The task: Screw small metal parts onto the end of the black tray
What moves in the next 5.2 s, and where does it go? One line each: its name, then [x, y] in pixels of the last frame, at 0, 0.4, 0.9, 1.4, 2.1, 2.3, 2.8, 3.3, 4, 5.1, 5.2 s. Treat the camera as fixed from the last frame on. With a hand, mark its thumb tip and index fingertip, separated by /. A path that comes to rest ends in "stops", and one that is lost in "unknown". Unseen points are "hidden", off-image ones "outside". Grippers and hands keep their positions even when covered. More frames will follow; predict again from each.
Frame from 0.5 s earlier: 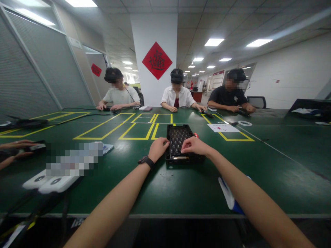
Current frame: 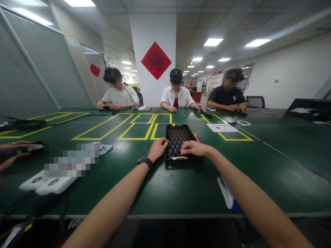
red and black screwdriver: [197, 138] [197, 138] [197, 138] [197, 138] [197, 138] [197, 138] [198, 139] [200, 135] [198, 122] [195, 124] [195, 124]
left hand: [168, 142]/[169, 143] [168, 142]/[169, 143] [168, 142]/[169, 143] [168, 142]/[169, 143] [168, 142]/[169, 143] [168, 142]/[169, 143] [167, 143]/[169, 143] [165, 142]/[166, 142] [165, 141]/[168, 143] [185, 148]/[183, 147] [185, 149]/[182, 148]
right hand: [184, 153]/[181, 155] [183, 154]/[181, 155] [186, 155]/[181, 153] [185, 156]/[182, 153] [185, 156]/[182, 154] [185, 156]/[182, 154] [198, 137]/[202, 138] [198, 137]/[200, 142] [191, 129]/[189, 129] [189, 132]/[186, 129] [189, 133]/[186, 129]

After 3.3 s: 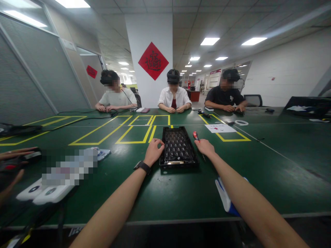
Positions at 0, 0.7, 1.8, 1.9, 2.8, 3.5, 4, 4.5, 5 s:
red and black screwdriver: [197, 139] [193, 129] [190, 130] [190, 130] [187, 129] stops
left hand: [163, 145]/[164, 145] [163, 145]/[166, 146] [183, 152]/[180, 151] [183, 153]/[180, 152] [182, 152]/[182, 153] [182, 152]/[180, 153] [182, 153]/[182, 154] [182, 153]/[181, 153] [182, 153]/[179, 153]
right hand: [196, 139]/[198, 144] [188, 133]/[186, 133] [186, 137]/[183, 133] [185, 137]/[183, 133] [185, 137]/[182, 133] [185, 136]/[182, 132] stops

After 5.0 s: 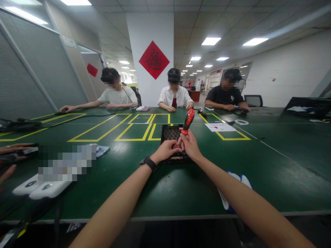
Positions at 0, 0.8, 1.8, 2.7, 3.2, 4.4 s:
right hand: [183, 135]/[180, 129] [181, 134]/[176, 134] [181, 136]/[178, 135] [182, 136]/[177, 133] [178, 138]/[178, 136] [180, 136]/[177, 133]

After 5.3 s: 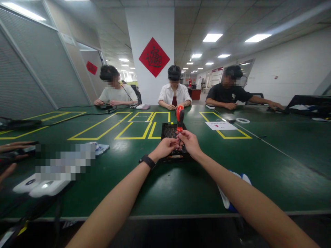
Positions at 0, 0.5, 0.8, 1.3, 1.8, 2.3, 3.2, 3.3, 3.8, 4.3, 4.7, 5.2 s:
left hand: [180, 147]/[181, 148] [182, 148]/[181, 147] [182, 149]/[184, 141] [182, 148]/[179, 147] stops

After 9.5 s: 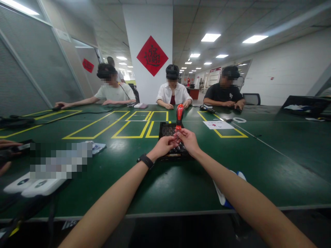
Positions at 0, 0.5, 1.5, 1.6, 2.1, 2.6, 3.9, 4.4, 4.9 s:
red and black screwdriver: [179, 121] [181, 121] [199, 123] [198, 125] [185, 130] [181, 131] [191, 131] stops
left hand: [179, 145]/[180, 143] [179, 146]/[180, 145] [166, 136]/[164, 134] [162, 139]/[161, 134] [158, 140]/[160, 134] [157, 139]/[159, 134] [166, 139]/[166, 138] stops
right hand: [178, 132]/[176, 131] [179, 132]/[178, 129] [195, 123]/[194, 123] [193, 125]/[193, 124] [185, 130]/[184, 129] [181, 133]/[179, 129] [196, 127]/[192, 130] stops

